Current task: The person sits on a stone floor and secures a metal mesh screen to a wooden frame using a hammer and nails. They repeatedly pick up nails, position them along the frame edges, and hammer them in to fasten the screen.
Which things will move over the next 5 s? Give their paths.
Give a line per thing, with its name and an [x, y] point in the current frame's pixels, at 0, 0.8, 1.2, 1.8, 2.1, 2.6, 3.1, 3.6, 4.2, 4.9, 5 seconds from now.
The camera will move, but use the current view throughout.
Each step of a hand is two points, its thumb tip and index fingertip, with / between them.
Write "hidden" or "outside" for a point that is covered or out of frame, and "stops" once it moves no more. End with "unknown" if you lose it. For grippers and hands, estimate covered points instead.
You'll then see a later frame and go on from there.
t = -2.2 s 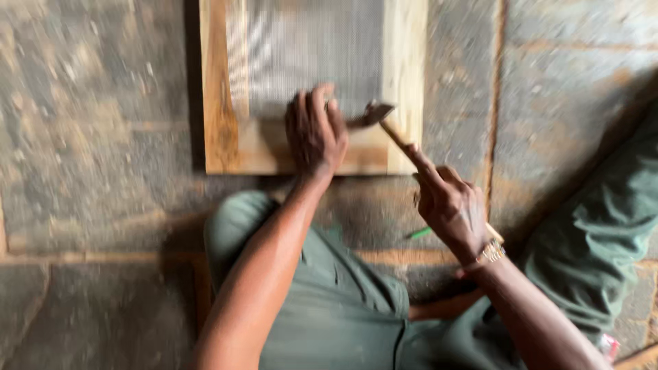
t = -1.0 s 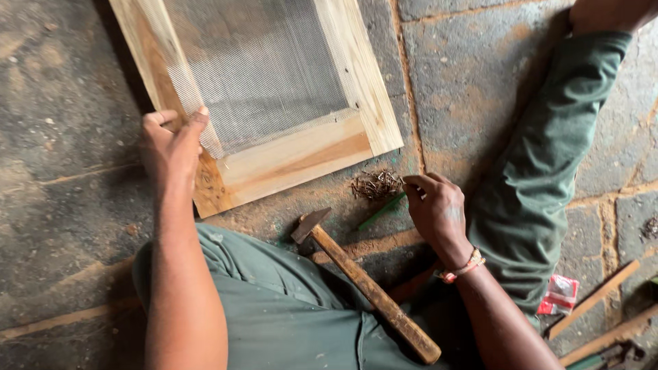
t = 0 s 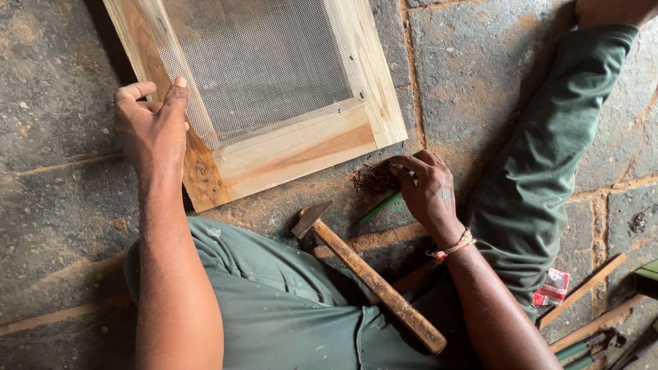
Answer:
hammer with wooden handle: [366, 273] [366, 273] [366, 273] [366, 273] [366, 273] [366, 273] [366, 273] [366, 273] [363, 274] [388, 248] [406, 217]
small metal nail: [405, 173] [383, 171] [352, 162] [300, 100] [309, 106] [311, 112] stops
left hand: [185, 80]/[152, 88] [367, 171]/[371, 158] [347, 167]/[354, 156] [298, 102]/[298, 99] [307, 108]/[307, 108] [302, 111]/[304, 111] [308, 112]/[306, 112] [305, 117]/[307, 118] [313, 115]/[311, 118] [305, 109]/[306, 116] [309, 110]/[306, 116]
right hand: [395, 169]/[390, 160] [389, 177]/[391, 170] [361, 167]/[365, 164] [322, 121]/[312, 104] [324, 123]/[316, 108] [323, 121]/[321, 113] [332, 126]/[328, 124] [334, 126]/[330, 126] [337, 273]/[341, 238] [361, 263]/[357, 229] [387, 226]/[384, 195]

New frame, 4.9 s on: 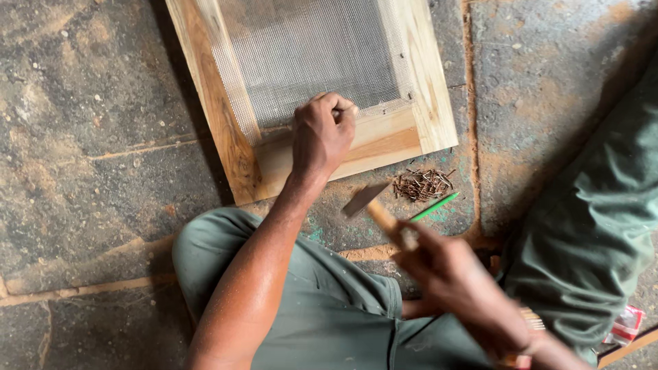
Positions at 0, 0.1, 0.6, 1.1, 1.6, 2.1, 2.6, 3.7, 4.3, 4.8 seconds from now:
hammer with wooden handle: [427, 257] [450, 226] [458, 86] [458, 71] [456, 145] [441, 158] [443, 145] [471, 130] [491, 123] [503, 115]
small metal nail: [358, 111] [358, 111] [354, 113] [354, 111] [351, 120] [350, 124] stops
left hand: [349, 106]/[350, 113] [353, 107]/[350, 112] [351, 117]/[348, 124] [355, 115]/[351, 121] [351, 124]/[352, 126] [349, 123]/[348, 121] [258, 100]/[224, 100] [271, 102]/[251, 110] [276, 102]/[256, 109] [281, 98]/[260, 106]
right hand: [395, 268]/[394, 232] [427, 232]/[426, 200] [424, 90]/[400, 72] [418, 86]/[397, 59] [423, 135]/[405, 110] [419, 149]/[403, 123] [429, 137]/[425, 117] [450, 113]/[429, 100] [453, 110]/[427, 110] [451, 113]/[437, 108]

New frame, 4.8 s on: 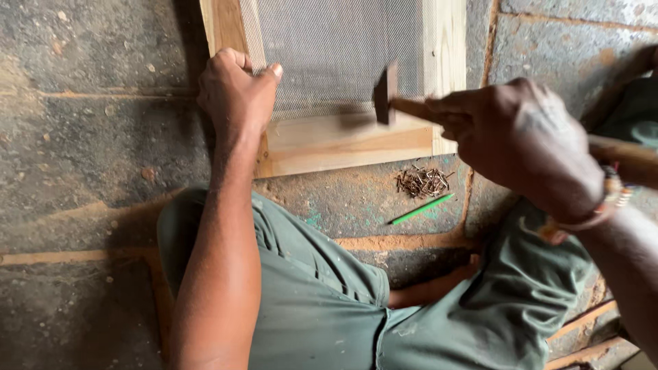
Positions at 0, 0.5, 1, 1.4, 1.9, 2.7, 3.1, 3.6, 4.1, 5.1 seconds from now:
hammer with wooden handle: [509, 128] [489, 100] [481, 176] [451, 166] [448, 164] [453, 189] [459, 195] [469, 189] [455, 171] [434, 207]
wooden frame with mesh screen: [337, 49] [341, 58] [348, 52] [357, 58] [357, 58] [356, 58] [357, 61] [358, 66] [359, 70] [352, 63]
left hand: [277, 68]/[251, 72] [280, 67]/[253, 73] [289, 56]/[267, 72] [300, 60]/[271, 65] [300, 61]/[269, 67] [299, 60]/[262, 57] [301, 60]/[266, 61] [298, 61]/[265, 60] [300, 65]/[267, 58] [295, 66]/[259, 65]
right hand: [455, 118]/[441, 110] [461, 91]/[440, 58] [474, 169]/[473, 160] [456, 158]/[464, 117] [453, 151]/[456, 109] [438, 170]/[436, 135] [450, 202]/[456, 165] [468, 178]/[465, 140] [471, 163]/[481, 115] [433, 207]/[438, 175]

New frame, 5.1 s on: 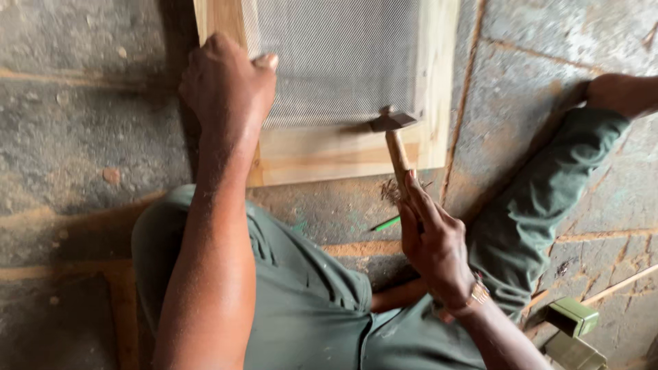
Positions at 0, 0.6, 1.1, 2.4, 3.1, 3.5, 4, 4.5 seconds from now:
hammer with wooden handle: [419, 211] [418, 215] [341, 284] stops
wooden frame with mesh screen: [331, 60] [319, 37] [307, 24] [307, 43] [332, 49] stops
small metal nail: hidden hidden hidden [393, 185] [351, 160] [322, 100] [327, 105] [326, 110]
left hand: [273, 56]/[232, 51] [259, 53]/[228, 57] [229, 66]/[202, 69] [221, 64]/[187, 58] [344, 167]/[340, 158] [310, 96]/[302, 102] [303, 105]/[304, 103] [300, 108]/[306, 105]
right hand: [407, 208]/[413, 178] [394, 208]/[401, 180] [337, 263]/[331, 258] [377, 178]/[383, 174] [346, 171]/[350, 158] [330, 125]/[334, 102] [325, 119]/[325, 111] [333, 127]/[328, 122]

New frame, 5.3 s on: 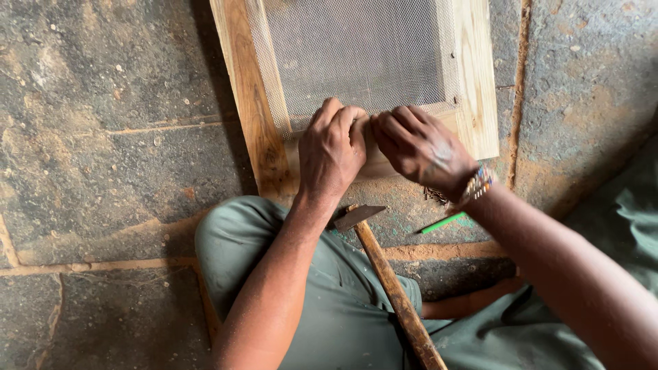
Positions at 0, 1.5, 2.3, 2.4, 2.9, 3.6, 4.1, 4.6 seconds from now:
hammer with wooden handle: [395, 291] [455, 183] [444, 190] [444, 186] [479, 180] [457, 190] [444, 199] [400, 281]
wooden frame with mesh screen: [353, 62] [353, 62] [354, 50] [355, 61] [355, 54] [349, 59] [348, 63] [354, 30]
left hand: [363, 117]/[358, 121] [364, 116]/[360, 123] [308, 110]/[284, 105] [309, 108]/[284, 105] [316, 105]/[291, 103] [319, 106]/[294, 103] [318, 108]/[294, 106] [379, 82]/[336, 31]
right hand: [384, 139]/[373, 126] [432, 171]/[431, 134] [427, 187]/[427, 154] [444, 171]/[456, 136] [458, 168]/[451, 146] [449, 183]/[427, 141] [453, 189]/[432, 152] [386, 264]/[385, 236]

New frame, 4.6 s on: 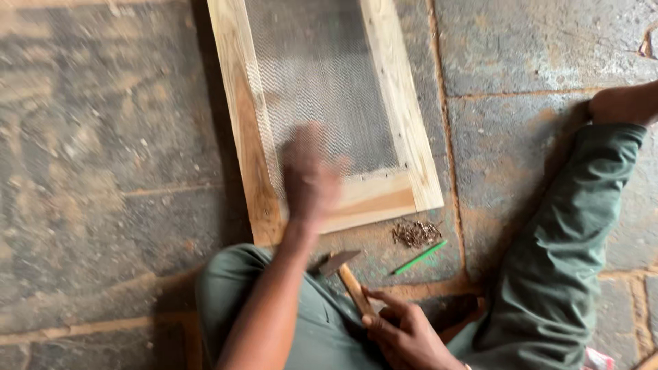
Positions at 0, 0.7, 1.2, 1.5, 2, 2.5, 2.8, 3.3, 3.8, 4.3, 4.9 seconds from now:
small metal nail: hidden hidden [439, 234] [447, 246] [343, 191] [319, 179] [326, 185] [325, 192] stops
left hand: [347, 159]/[312, 124] [374, 173]/[348, 131] [375, 174]/[349, 136] [405, 218]/[415, 224] [337, 198]/[344, 191] [313, 183]/[312, 186] [314, 190]/[317, 192] [311, 189]/[314, 193] [308, 189]/[314, 194] [308, 188]/[312, 193] [309, 194]/[311, 196]
right hand: [366, 318]/[363, 292] [435, 247]/[433, 242] [441, 232]/[444, 231] [439, 246]/[439, 241] [387, 232]/[387, 217] [334, 200]/[322, 177] [342, 198]/[334, 190] [346, 200]/[337, 198] [345, 204]/[339, 199] [343, 204]/[336, 200] [340, 205]/[331, 198]

